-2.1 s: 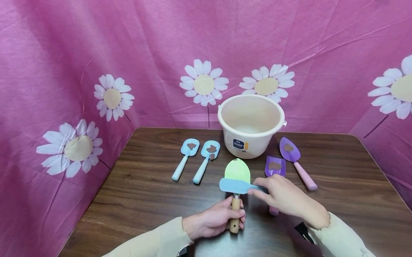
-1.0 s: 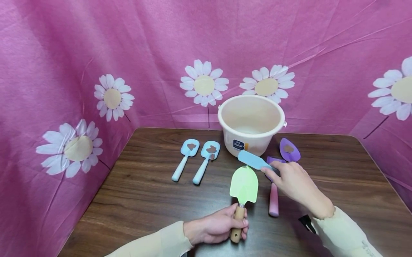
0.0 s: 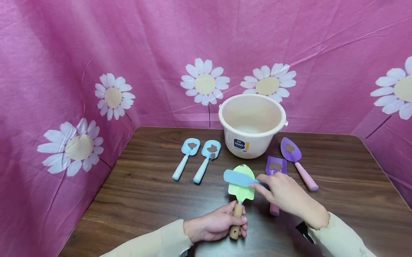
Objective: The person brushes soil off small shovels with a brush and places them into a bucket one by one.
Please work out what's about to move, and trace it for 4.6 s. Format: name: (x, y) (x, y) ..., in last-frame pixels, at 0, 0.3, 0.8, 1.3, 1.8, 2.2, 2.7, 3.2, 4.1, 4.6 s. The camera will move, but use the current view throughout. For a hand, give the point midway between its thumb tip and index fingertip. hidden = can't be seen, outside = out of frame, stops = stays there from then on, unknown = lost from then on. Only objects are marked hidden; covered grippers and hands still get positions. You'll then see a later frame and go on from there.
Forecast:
green shovel with wooden handle: (240, 199) (241, 201) (238, 196) (239, 197) (240, 202) (239, 200) (232, 194) stops
blue brush: (246, 181) (257, 167) (247, 181) (242, 188) (253, 171) (256, 169) (250, 184) (255, 174) (243, 179) (242, 184)
left hand: (252, 220) (252, 222) (251, 217) (251, 217) (252, 222) (250, 220) (243, 211) (242, 214) stops
right hand: (259, 188) (272, 179) (262, 189) (258, 197) (268, 183) (270, 181) (266, 194) (268, 184) (259, 190) (257, 194)

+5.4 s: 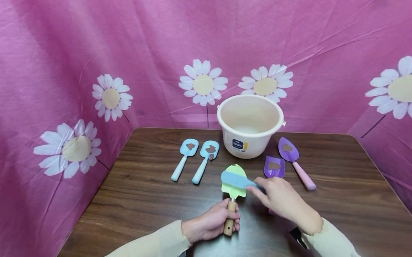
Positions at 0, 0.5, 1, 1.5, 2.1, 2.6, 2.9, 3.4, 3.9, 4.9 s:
blue brush: (242, 182) (236, 189) (252, 174) (259, 167) (244, 188) (249, 178) (253, 167) (238, 186) (240, 185) (244, 182)
right hand: (258, 192) (251, 199) (264, 183) (272, 177) (260, 196) (262, 187) (265, 178) (253, 195) (253, 193) (259, 189)

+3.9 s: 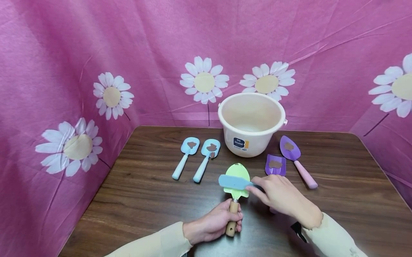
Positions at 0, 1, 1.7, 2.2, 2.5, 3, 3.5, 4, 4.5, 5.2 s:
green shovel with wooden handle: (236, 197) (232, 192) (234, 196) (234, 195) (234, 195) (235, 199) (230, 190) (233, 193) (233, 182) (231, 123)
blue brush: (241, 183) (245, 180) (256, 168) (243, 174) (236, 187) (253, 167) (247, 180) (260, 166) (264, 166) (263, 171)
left hand: (248, 216) (244, 209) (245, 214) (245, 212) (245, 212) (245, 216) (242, 206) (242, 212) (242, 202) (232, 134)
right hand: (254, 192) (260, 188) (269, 180) (259, 184) (252, 195) (267, 178) (263, 189) (273, 177) (276, 175) (277, 180)

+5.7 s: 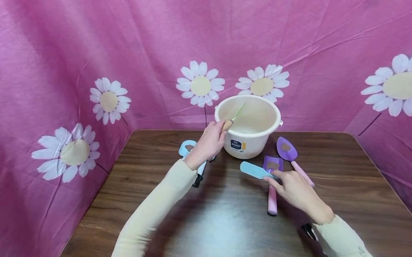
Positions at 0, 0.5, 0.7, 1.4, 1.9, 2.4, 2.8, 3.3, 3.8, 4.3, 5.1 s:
green shovel with wooden handle: (234, 119) (251, 133) stops
blue brush: (260, 173) (260, 173) (260, 173) (259, 173) (259, 174) (261, 174) (259, 174) (247, 172) (239, 178) stops
light blue shovel: (203, 168) (203, 168) (203, 168) (203, 168) (203, 162) (206, 163) (208, 168) (218, 175) (222, 185) (223, 188) (224, 191)
left hand: (232, 126) (223, 125) (215, 132) (204, 165) (206, 173) (207, 173) (208, 176) (220, 188) (228, 197) (231, 199) (235, 207)
right hand: (273, 182) (274, 183) (275, 184) (274, 183) (275, 185) (275, 184) (274, 185) (262, 183) (254, 188) stops

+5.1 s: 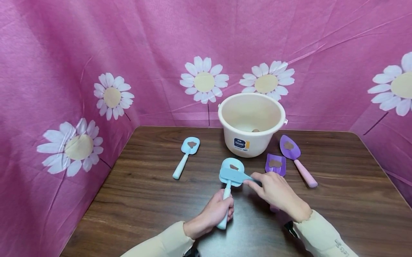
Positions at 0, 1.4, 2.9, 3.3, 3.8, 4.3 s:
blue brush: (241, 177) (245, 166) (253, 163) (252, 159) (233, 181) (240, 160)
light blue shovel: (228, 188) (229, 187) (229, 191) (225, 192) (219, 191) (220, 196)
left hand: (237, 205) (237, 206) (238, 211) (234, 208) (229, 207) (230, 212)
right hand: (256, 187) (258, 177) (268, 174) (266, 172) (249, 188) (253, 169)

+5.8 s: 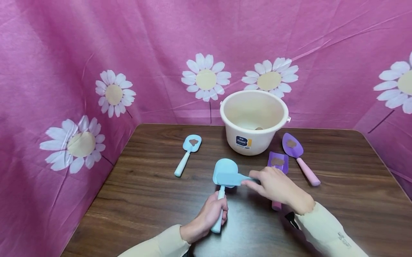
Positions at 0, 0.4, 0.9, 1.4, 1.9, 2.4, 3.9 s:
blue brush: (237, 179) (244, 173) (243, 180) (248, 166) (236, 179) (237, 179) (247, 162)
right hand: (255, 185) (261, 179) (261, 185) (265, 175) (255, 187) (254, 187) (264, 173)

